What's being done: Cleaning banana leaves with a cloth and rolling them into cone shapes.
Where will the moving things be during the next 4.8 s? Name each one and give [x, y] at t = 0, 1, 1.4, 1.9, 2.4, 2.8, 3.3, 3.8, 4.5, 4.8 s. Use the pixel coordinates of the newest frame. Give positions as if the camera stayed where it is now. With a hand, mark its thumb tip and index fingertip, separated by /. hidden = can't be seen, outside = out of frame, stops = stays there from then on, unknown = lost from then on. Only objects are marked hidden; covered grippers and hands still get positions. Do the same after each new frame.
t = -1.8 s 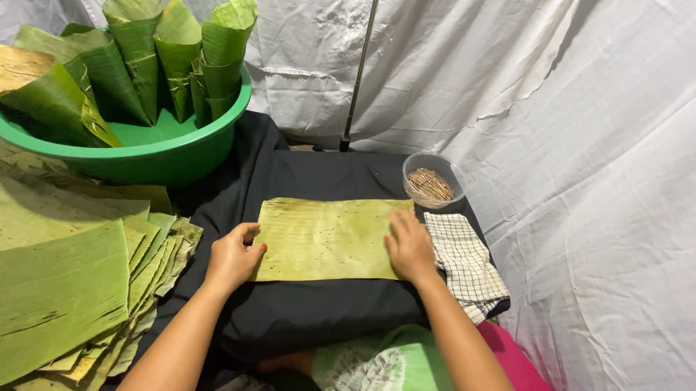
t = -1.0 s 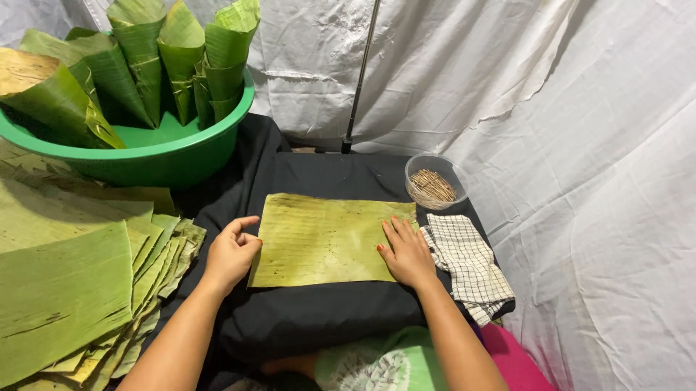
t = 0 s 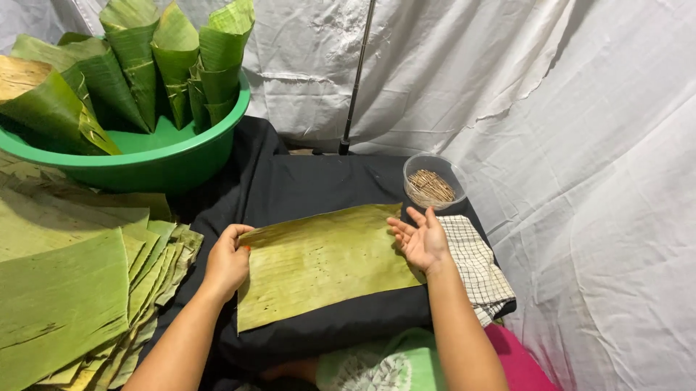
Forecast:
yellowish banana leaf: [324, 262] [320, 257] [321, 255] [321, 241] [332, 229] [340, 223] [355, 236] [362, 216] [359, 217] [369, 216]
left hand: [246, 249]/[257, 232] [238, 248]/[248, 231] [261, 257]/[255, 213] [257, 243]/[267, 230] [253, 216]/[269, 216] [310, 220]/[289, 177] [327, 255]/[341, 223] [321, 214]/[326, 216] [352, 240]/[348, 238] [348, 260]/[359, 243]
right hand: [432, 206]/[410, 208] [433, 204]/[397, 205] [425, 212]/[395, 212] [371, 250]/[373, 242] [357, 272]/[366, 261] [369, 257]/[383, 265] [377, 252]/[405, 242] [372, 233]/[390, 216] [383, 207]/[380, 203] [388, 212]/[384, 205]

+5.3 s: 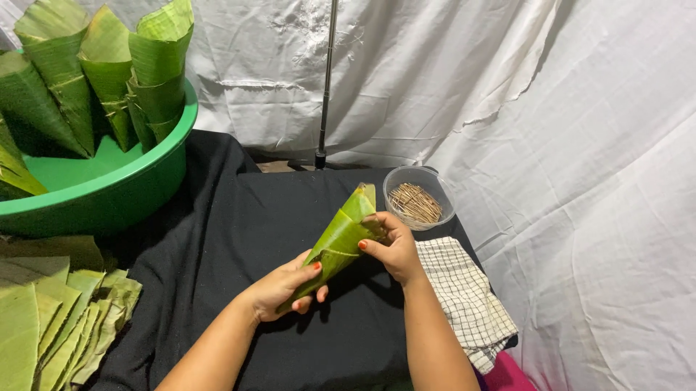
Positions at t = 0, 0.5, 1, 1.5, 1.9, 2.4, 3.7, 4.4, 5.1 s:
yellowish banana leaf: [337, 241] [331, 224] [336, 224] [335, 227] [321, 255] [312, 257] [305, 233] [364, 198] [356, 200]
left hand: [317, 263]/[332, 251] [306, 244]/[327, 237] [316, 250]/[335, 254] [322, 259]/[307, 282] [311, 257]/[291, 238] [310, 264]/[314, 266] [302, 246]/[296, 236] [361, 205]/[351, 204] [369, 214]/[355, 208]
right hand: [362, 247]/[365, 221] [343, 237]/[372, 191] [330, 259]/[370, 197] [339, 260]/[338, 225] [336, 283]/[324, 247] [330, 281]/[325, 227] [311, 249]/[307, 249] [383, 224]/[378, 207] [370, 232]/[373, 203]

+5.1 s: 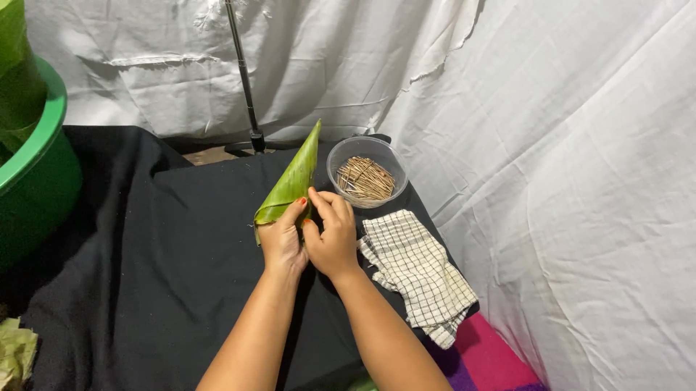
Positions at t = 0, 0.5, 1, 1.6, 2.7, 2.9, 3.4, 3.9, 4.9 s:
yellowish banana leaf: [290, 187] [303, 189] [298, 190] [298, 192] [297, 190] [296, 190] [290, 193] [291, 193] [309, 187]
right hand: [309, 222]/[309, 189] [376, 146]/[363, 141] [354, 177]/[346, 177] [371, 172]/[368, 170] [319, 194]/[337, 191] [323, 193]/[329, 198] [316, 196]/[321, 205] [314, 196]/[319, 204] [330, 195]/[340, 196]

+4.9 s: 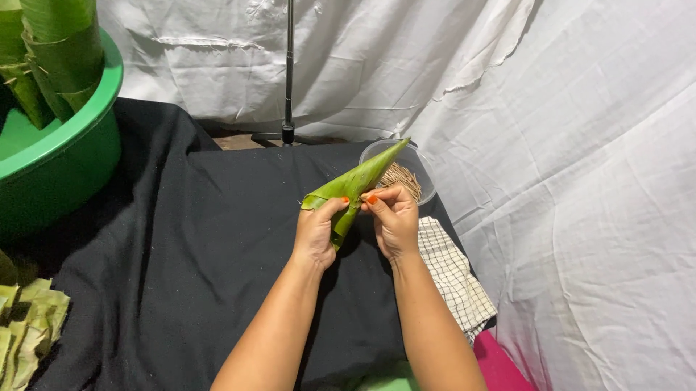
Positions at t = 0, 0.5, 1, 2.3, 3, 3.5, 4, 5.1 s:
yellowish banana leaf: [350, 185] [347, 185] [345, 183] [353, 185] [349, 128] [405, 192] [404, 182] [262, 122]
left hand: [346, 202]/[338, 193] [346, 200]/[337, 192] [346, 199]/[336, 192] [289, 177]/[282, 170] [360, 203]/[327, 166] [359, 235]/[371, 187] [363, 242]/[372, 210] [182, 167]/[199, 166]
right hand: [370, 195]/[379, 197] [366, 194]/[374, 191] [375, 186]/[375, 195] [402, 186]/[405, 179] [364, 209]/[362, 202] [435, 177]/[427, 185] [442, 189]/[440, 168] [335, 84]/[298, 72]

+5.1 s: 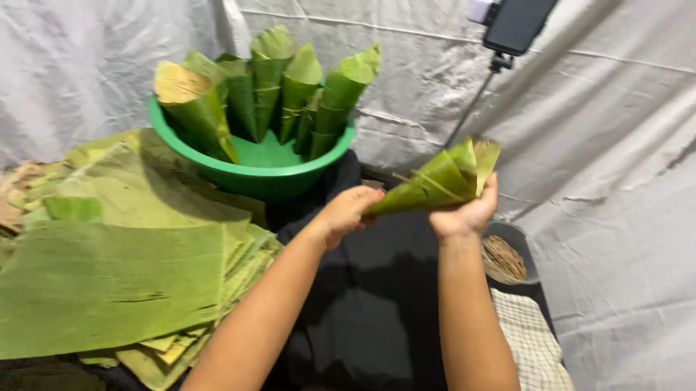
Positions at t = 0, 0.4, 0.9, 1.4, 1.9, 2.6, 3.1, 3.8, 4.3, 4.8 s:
yellowish banana leaf: [437, 182] [317, 54] [272, 74] [256, 81] [257, 82] [246, 94] stops
green banana leaf with dark slits: [109, 285] [109, 285] [109, 285] [109, 285] [109, 285] [109, 285] [109, 285] [151, 275] [225, 275] [395, 277]
left hand: [380, 196]/[384, 199] [291, 99]/[294, 108] [282, 126]/[277, 130] [271, 130]/[275, 140] [282, 115]/[276, 107] [150, 157]/[149, 146] [45, 260]/[47, 240] [37, 349]/[9, 331] [116, 319]/[101, 287] [323, 292]/[321, 260]
right hand: [498, 172]/[469, 157] [352, 32]/[328, 33] [287, 54]/[293, 71] [276, 73]/[285, 82] [277, 61]/[287, 82] [281, 91]/[270, 99] [228, 189]/[213, 189] [247, 296]/[245, 284] [323, 310]/[319, 289] [471, 333]/[469, 312]

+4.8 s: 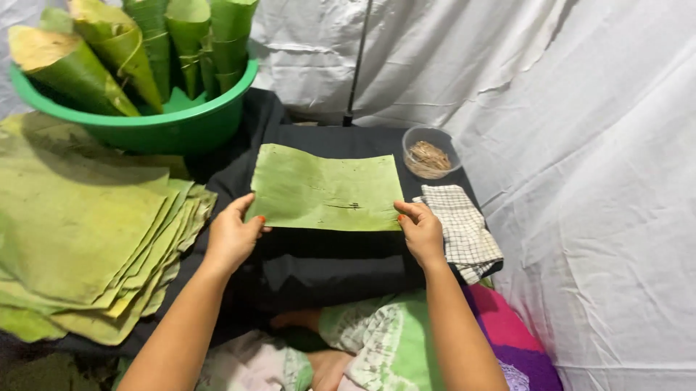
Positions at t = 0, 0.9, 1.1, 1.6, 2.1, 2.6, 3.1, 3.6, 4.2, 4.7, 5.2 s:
green banana leaf with dark slits: [326, 192] [345, 190] [347, 189] [347, 191] [342, 193] [340, 193] stops
white checkered cloth: [461, 228] [464, 219] [462, 219] [473, 193] [356, 205] [388, 204] [385, 184] [363, 184] [340, 189] [377, 205] [358, 187]
left hand: [262, 221]/[253, 195] [282, 204]/[286, 204] [282, 211]/[289, 204] [286, 215]/[290, 209] [287, 218]/[292, 214] [283, 217]/[290, 214] stops
right hand: [400, 220]/[396, 204] [427, 212]/[424, 196] [432, 220]/[442, 210] [483, 204]/[485, 203] [333, 207]/[333, 187] [365, 203]/[364, 188] [375, 172]/[371, 169] [336, 187]/[341, 171] [335, 177]/[338, 170] [356, 209]/[358, 192] [351, 175]/[351, 166]

